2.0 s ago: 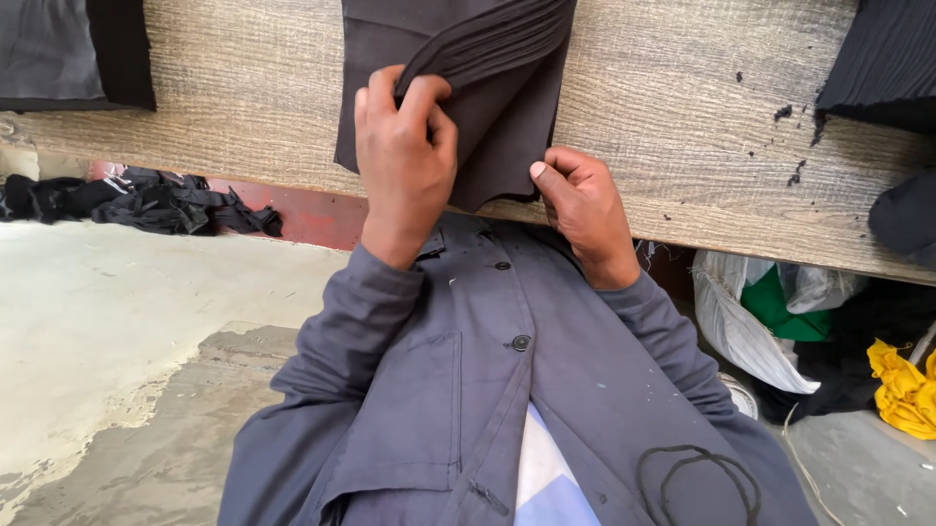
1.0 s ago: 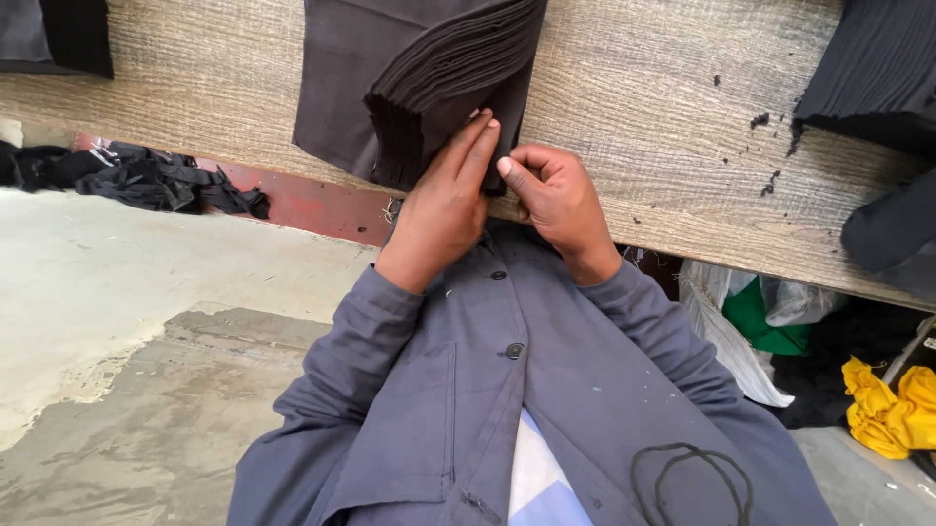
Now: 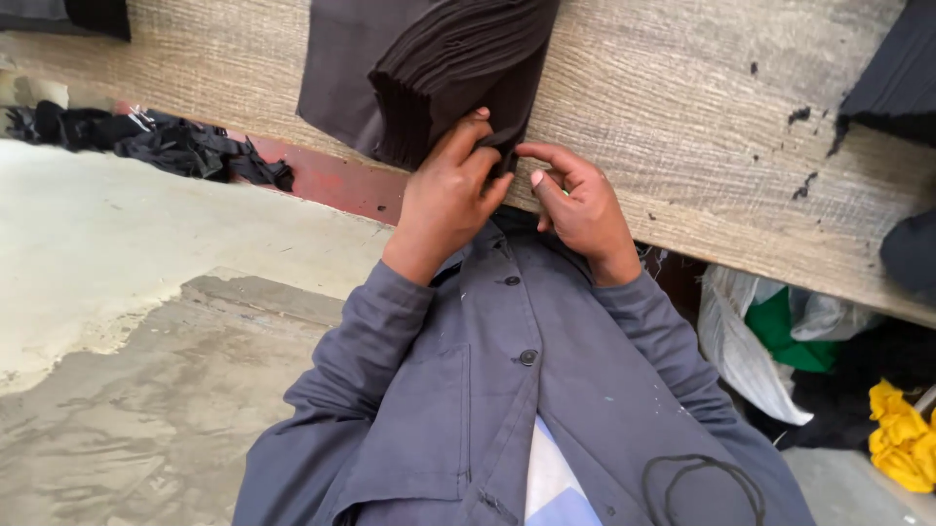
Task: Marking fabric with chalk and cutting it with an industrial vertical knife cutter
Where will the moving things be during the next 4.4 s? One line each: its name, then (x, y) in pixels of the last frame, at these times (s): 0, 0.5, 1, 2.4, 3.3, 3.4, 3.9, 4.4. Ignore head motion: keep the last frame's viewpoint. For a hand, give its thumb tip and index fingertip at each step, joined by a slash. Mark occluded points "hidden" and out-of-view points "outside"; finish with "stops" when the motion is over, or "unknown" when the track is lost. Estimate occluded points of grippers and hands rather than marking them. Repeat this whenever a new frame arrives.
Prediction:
stack of dark cut fabric pieces: (424, 70) (416, 52) (404, 57) (414, 76) (413, 82) (415, 83) stops
left hand: (507, 172)/(496, 156) (498, 176)/(486, 162) (474, 157)/(473, 146) (499, 175)/(486, 168) (491, 182)/(486, 159) (488, 182)/(487, 152) (474, 168)/(495, 168) (501, 170)/(496, 165)
right hand: (536, 175)/(516, 148) (530, 174)/(513, 148) (510, 164)/(496, 151) (525, 172)/(504, 156) (498, 155)/(492, 166) (497, 157)/(490, 162) (524, 184)/(510, 163) (527, 184)/(513, 160)

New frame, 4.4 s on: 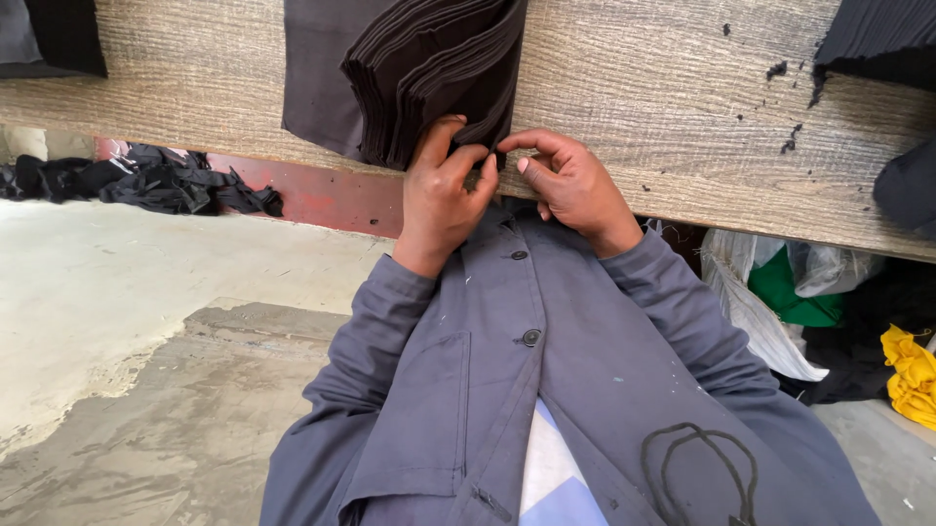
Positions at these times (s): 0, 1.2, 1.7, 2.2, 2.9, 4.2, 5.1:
left hand: (493, 153)/(487, 149) (470, 153)/(471, 120) (493, 167)/(484, 149) (479, 157)/(482, 150) (474, 156)/(480, 159) (479, 152)/(477, 144) (490, 158)/(491, 147)
right hand: (520, 164)/(503, 141) (477, 151)/(471, 147) (512, 158)/(496, 143) (494, 147)/(490, 153) (489, 153)/(486, 161) (496, 147)/(489, 151) (520, 154)/(495, 135)

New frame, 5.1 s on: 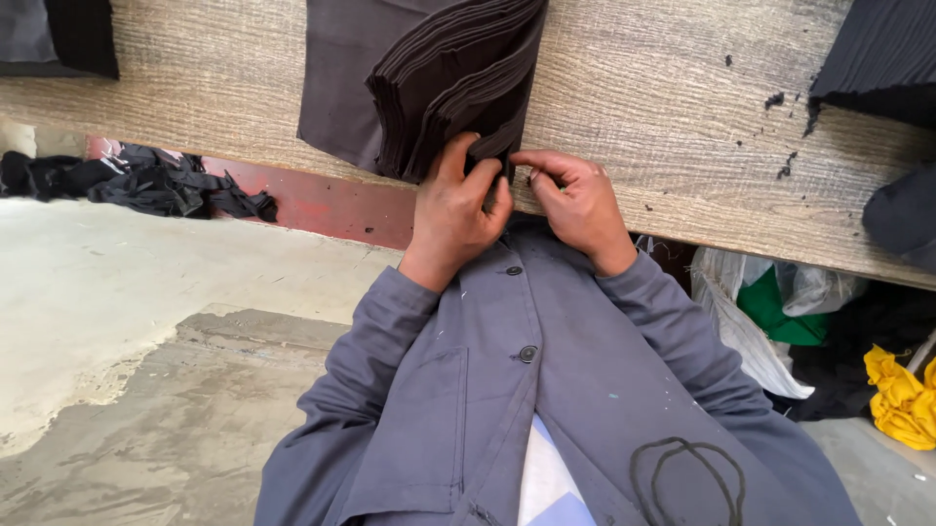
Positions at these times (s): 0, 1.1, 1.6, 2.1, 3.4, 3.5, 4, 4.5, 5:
stack of dark cut fabric pieces: (420, 80) (413, 95) (416, 101) (417, 106) (416, 102) (415, 101) (417, 103) (416, 105) (417, 112)
left hand: (504, 174)/(504, 163) (496, 170)/(494, 168) (497, 170)/(492, 169) (505, 198)/(504, 194) (497, 166)/(494, 159) (496, 165)/(493, 158) (502, 177)/(503, 166) (500, 189)/(506, 183) (490, 182)/(505, 167)
right hand: (534, 171)/(510, 152) (513, 172)/(511, 179) (529, 170)/(522, 186) (507, 163)/(498, 164) (537, 171)/(517, 155) (533, 167)/(517, 155) (501, 162)/(493, 166) (508, 187)/(498, 163) (538, 183)/(511, 162)

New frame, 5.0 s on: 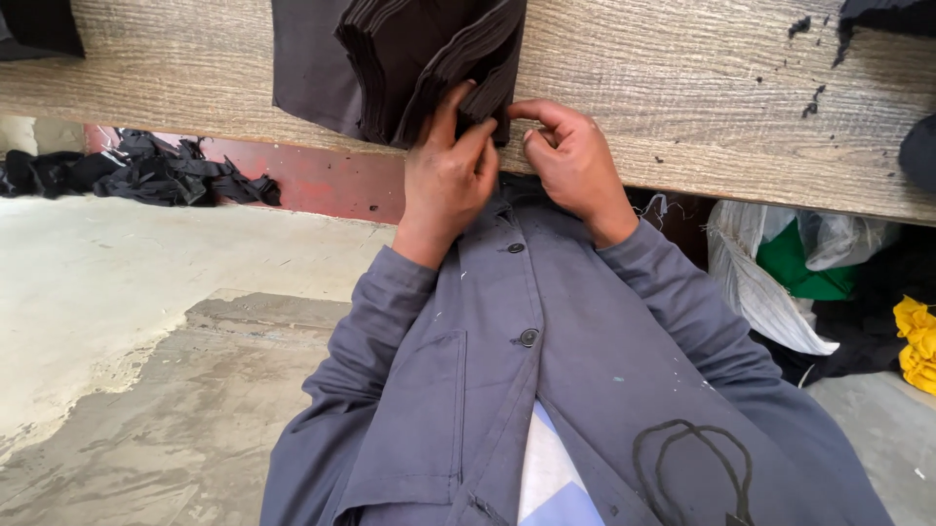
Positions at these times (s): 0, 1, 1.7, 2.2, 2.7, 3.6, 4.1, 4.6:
left hand: (482, 139)/(497, 121) (484, 126)/(489, 124) (493, 153)/(504, 150) (477, 135)/(494, 116) (493, 129)/(495, 123) (490, 126)/(489, 121) (489, 127)/(488, 121) (493, 157)/(501, 160)
right hand: (534, 136)/(504, 115) (506, 119)/(503, 146) (496, 122)/(529, 148) (538, 126)/(514, 121) (531, 128)/(503, 115) (505, 121)/(499, 133) (498, 109)/(499, 136) (500, 137)/(488, 125)

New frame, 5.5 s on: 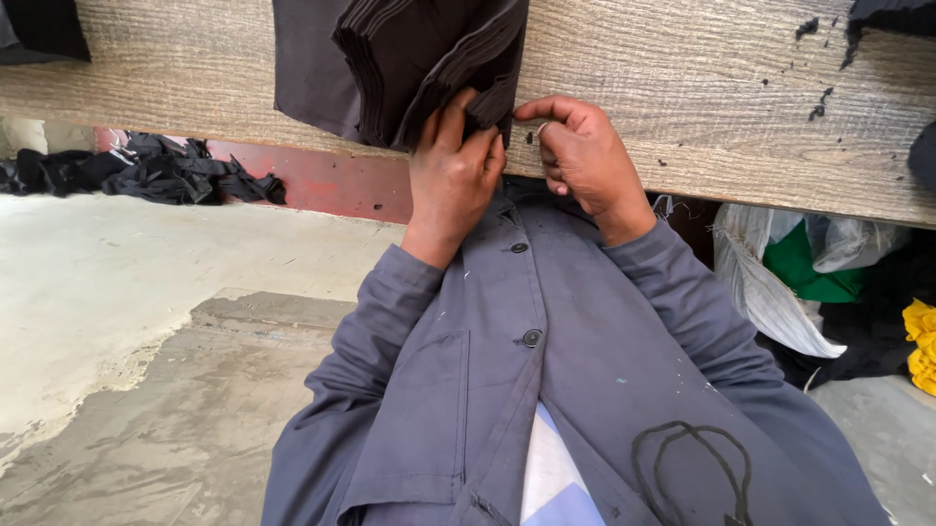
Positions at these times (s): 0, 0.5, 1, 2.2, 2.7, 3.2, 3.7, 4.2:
left hand: (494, 133)/(496, 133) (490, 130)/(493, 130) (493, 136)/(497, 129) (491, 130)/(491, 130) (485, 127)/(482, 152) (485, 130)/(488, 143) (492, 155)/(508, 148) (492, 152)/(489, 137)
right hand: (546, 140)/(517, 121) (543, 129)/(514, 123) (498, 120)/(502, 148) (539, 121)/(521, 114) (505, 123)/(507, 145) (498, 116)/(503, 141) (499, 124)/(537, 145) (535, 142)/(501, 123)

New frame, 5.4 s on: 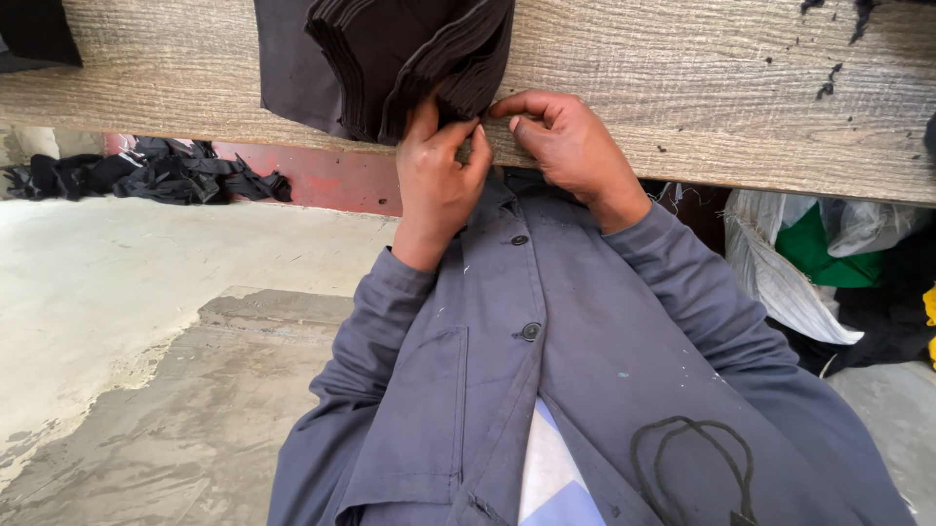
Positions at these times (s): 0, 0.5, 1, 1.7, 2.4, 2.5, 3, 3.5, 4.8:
stack of dark cut fabric pieces: (383, 63) (383, 65) (381, 70) (383, 69) (380, 69) (379, 69) (378, 58) (376, 52) (366, 33)
left hand: (477, 129)/(479, 117) (471, 135)/(481, 117) (473, 140)/(479, 121) (474, 125)/(480, 117) (471, 150)/(484, 153) (466, 161)/(473, 168) (467, 161)/(468, 167) (494, 123)/(477, 118) (326, 70)/(274, 27)
right hand: (512, 122)/(490, 120) (488, 109)/(494, 138) (498, 117)/(501, 135) (486, 105)/(509, 138) (492, 128)/(482, 121) (509, 120)/(493, 116) (535, 84)/(522, 86) (534, 85)/(518, 90) (501, 132)/(465, 98)

